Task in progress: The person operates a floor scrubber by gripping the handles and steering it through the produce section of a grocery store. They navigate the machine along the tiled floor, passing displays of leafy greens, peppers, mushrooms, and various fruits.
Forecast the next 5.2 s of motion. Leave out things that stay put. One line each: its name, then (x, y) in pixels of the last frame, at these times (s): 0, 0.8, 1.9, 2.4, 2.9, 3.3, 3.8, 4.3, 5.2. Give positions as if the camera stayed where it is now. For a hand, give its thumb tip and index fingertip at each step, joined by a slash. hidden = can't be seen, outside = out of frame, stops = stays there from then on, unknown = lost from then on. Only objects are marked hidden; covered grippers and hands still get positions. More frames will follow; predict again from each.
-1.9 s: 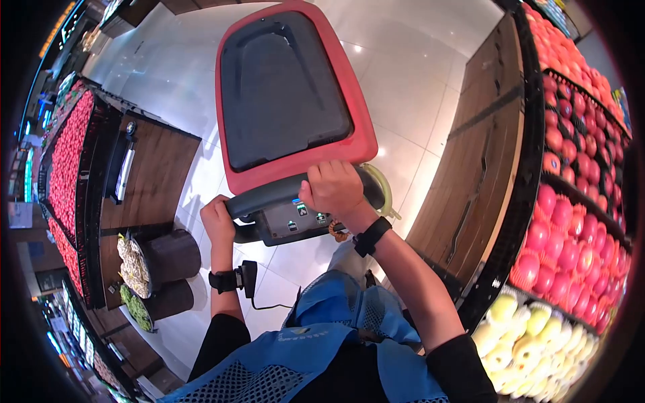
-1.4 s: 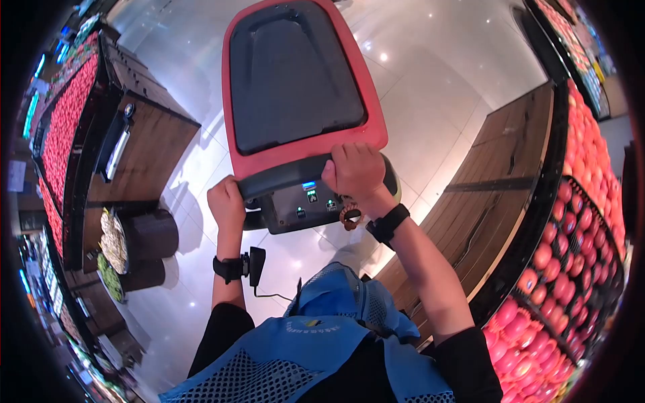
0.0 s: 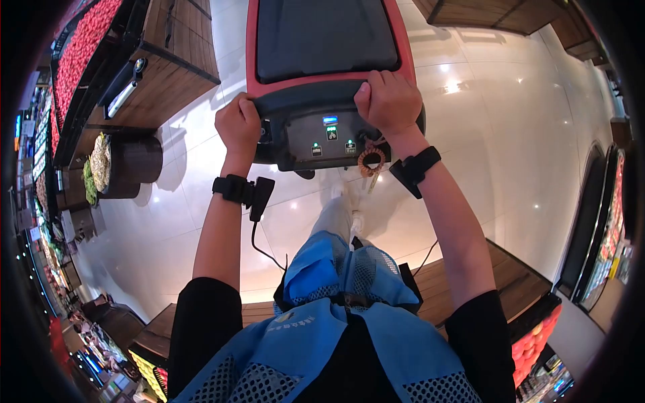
red and gray floor scrubber: (330, 62) outside outside outside outside outside outside outside outside
left hand: (244, 98)/(252, 98) outside outside outside unknown
right hand: (363, 84)/(374, 88) outside outside outside outside outside outside outside outside

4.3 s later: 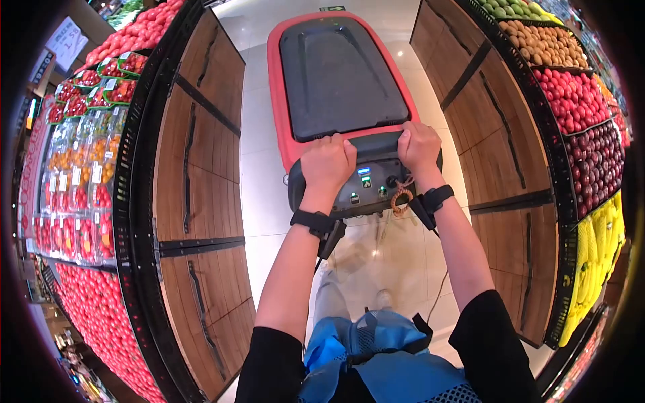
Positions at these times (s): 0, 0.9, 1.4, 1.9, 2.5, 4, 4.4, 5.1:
red and gray floor scrubber: (349, 111) (297, 11) outside outside outside outside outside outside
left hand: (344, 144)/(338, 149) (292, 21)/(289, 26) outside unknown
right hand: (403, 134)/(405, 136) (331, 16)/(335, 19) outside outside outside outside outside outside

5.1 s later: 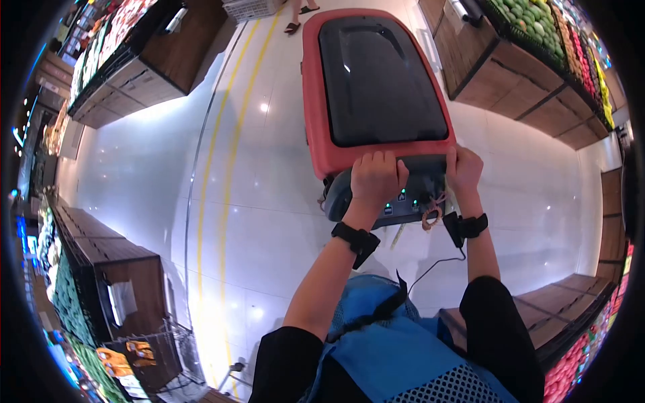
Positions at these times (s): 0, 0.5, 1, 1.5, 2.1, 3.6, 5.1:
red and gray floor scrubber: (379, 119) (369, 45) (364, 10) outside outside outside outside
left hand: (397, 161)/(389, 165) (367, 69)/(362, 73) (355, 18)/(353, 23) outside outside outside outside
right hand: (450, 147)/(452, 156) (424, 67)/(428, 76) (402, 19)/(408, 26) outside outside outside outside

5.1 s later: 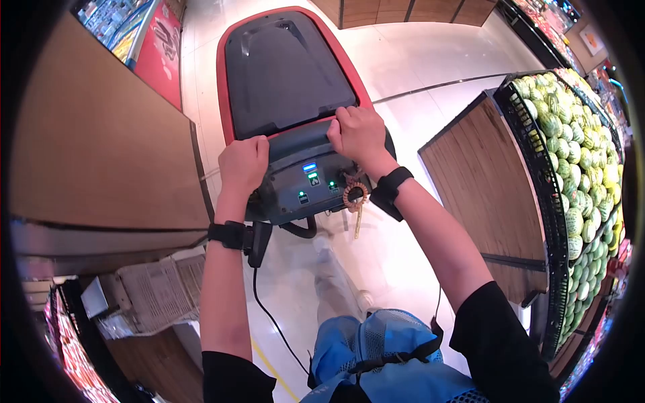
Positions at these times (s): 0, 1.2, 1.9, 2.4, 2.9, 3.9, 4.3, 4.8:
red and gray floor scrubber: (296, 113) (249, 6) outside outside outside outside outside outside
left hand: (262, 135)/(260, 146) (228, 19)/(226, 30) outside outside outside outside outside outside
right hand: (333, 120)/(344, 123) (273, 8)/(279, 10) outside outside outside outside outside outside

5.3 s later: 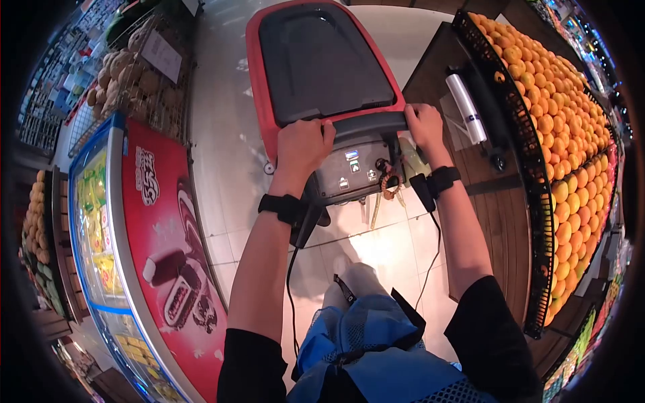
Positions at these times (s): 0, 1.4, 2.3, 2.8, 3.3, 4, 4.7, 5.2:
red and gray floor scrubber: (333, 101) (227, 1) outside outside outside outside outside outside
left hand: (328, 121)/(318, 135) (216, 2)/(212, 9) outside outside outside outside outside outside
right hand: (405, 106)/(406, 110) outside/(265, 6) outside outside outside outside outside outside

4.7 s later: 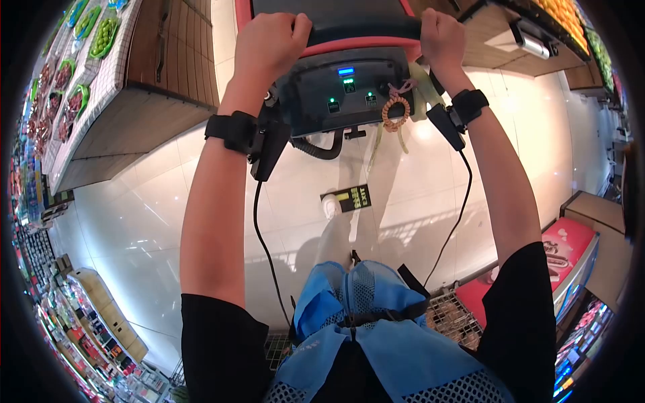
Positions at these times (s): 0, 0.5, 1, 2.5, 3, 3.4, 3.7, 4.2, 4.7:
red and gray floor scrubber: (338, 45) outside outside hidden hidden hidden hidden hidden hidden
left hand: (305, 15)/(291, 34) outside outside unknown
right hand: (427, 8)/(428, 24) outside outside unknown

